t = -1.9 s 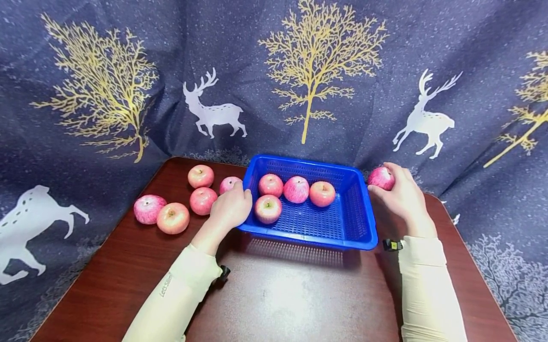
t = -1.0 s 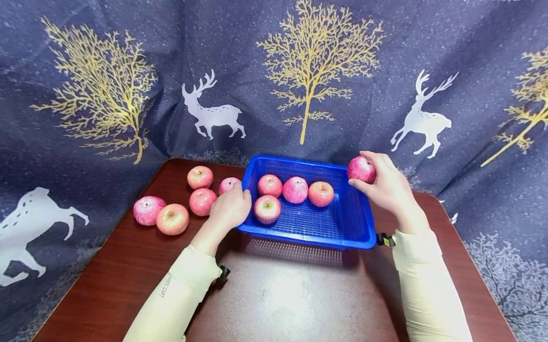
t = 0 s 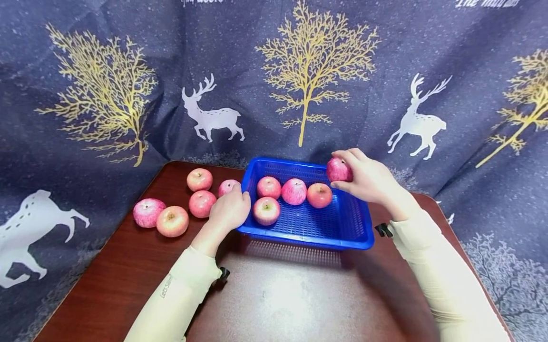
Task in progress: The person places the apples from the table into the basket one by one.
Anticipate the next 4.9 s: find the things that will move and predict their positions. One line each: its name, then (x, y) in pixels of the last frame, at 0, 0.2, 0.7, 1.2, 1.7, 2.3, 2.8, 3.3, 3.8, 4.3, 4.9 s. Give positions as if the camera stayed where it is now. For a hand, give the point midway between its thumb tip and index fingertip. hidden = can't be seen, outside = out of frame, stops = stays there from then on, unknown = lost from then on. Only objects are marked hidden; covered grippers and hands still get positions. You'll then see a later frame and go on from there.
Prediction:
dark red striped apple: (340, 171) (335, 172) (321, 178) (310, 185) (300, 195) (294, 206) (292, 211) stops
right hand: (333, 170) (327, 171) (315, 178) (303, 187) (292, 197) (288, 210) (286, 213) (285, 216) (286, 219) (284, 219) (282, 216)

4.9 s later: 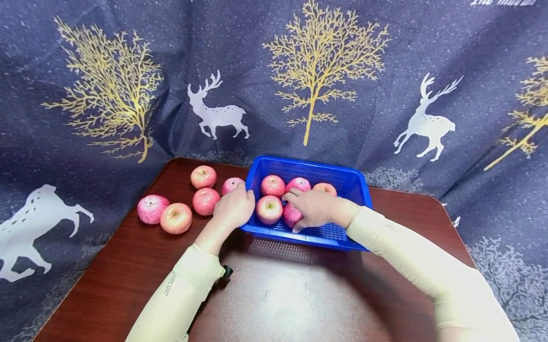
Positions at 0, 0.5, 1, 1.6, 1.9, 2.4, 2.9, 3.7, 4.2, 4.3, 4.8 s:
left hand: (247, 192) (247, 191) (247, 192) (247, 192) (247, 192) (247, 191) (247, 191) (247, 189) (229, 172) (219, 167) (181, 164)
right hand: (287, 216) (296, 208) (308, 196) (329, 190) (339, 189) (356, 187) (362, 188) (358, 194) stops

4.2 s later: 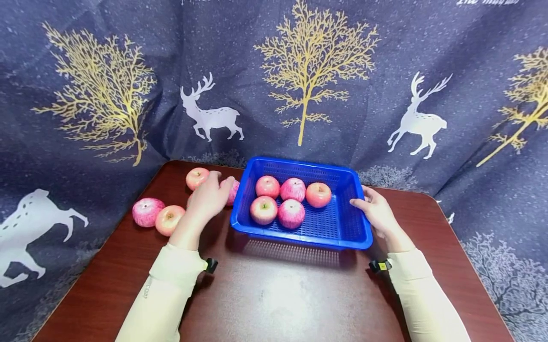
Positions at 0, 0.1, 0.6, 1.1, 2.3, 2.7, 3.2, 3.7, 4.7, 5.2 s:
pink striped apple: (148, 212) (148, 212) (148, 212) hidden (150, 212) (150, 211) (152, 206) (158, 195) (202, 176) (233, 168)
left hand: (223, 174) (213, 169) (175, 166) (156, 183) (157, 205) (156, 206) (154, 197) (156, 183) (199, 163) (232, 157)

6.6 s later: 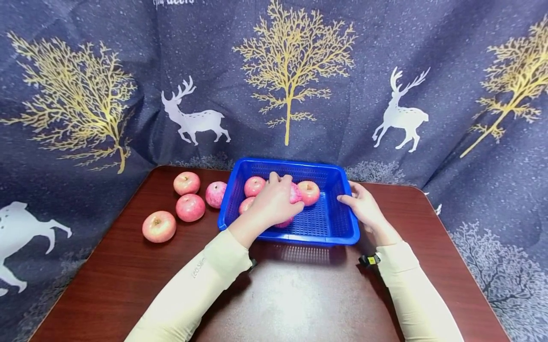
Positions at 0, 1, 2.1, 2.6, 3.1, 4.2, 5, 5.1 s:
pink striped apple: (290, 195) (314, 212) (312, 218) stops
left hand: (295, 191) (320, 214) (319, 221) (318, 220) (319, 219) (285, 177) (228, 170) (221, 170)

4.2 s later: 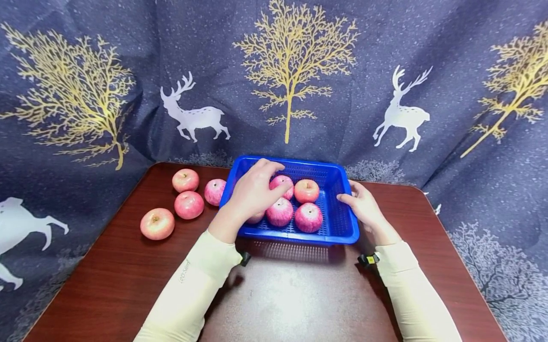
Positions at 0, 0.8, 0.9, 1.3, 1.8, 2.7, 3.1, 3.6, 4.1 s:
yellow-red apple: (157, 223) (157, 223) (157, 223) (157, 223) (157, 223) (157, 223) (159, 224) (159, 223) (162, 211)
left hand: (285, 176) (228, 168) (221, 167) (196, 172) (178, 184) (175, 213) (171, 227) (168, 226) (170, 213)

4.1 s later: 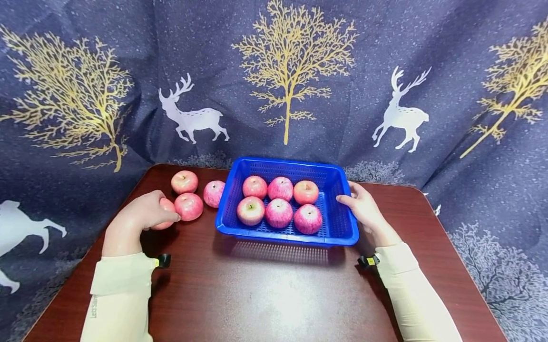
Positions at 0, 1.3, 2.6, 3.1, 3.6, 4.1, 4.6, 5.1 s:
yellow-red apple: (160, 214) (197, 178) (260, 168) (285, 169) (304, 171) (317, 171) (325, 174) (330, 179)
left hand: (168, 215) (201, 172) (266, 165) (290, 166) (309, 168) (322, 167) (329, 171) (333, 177)

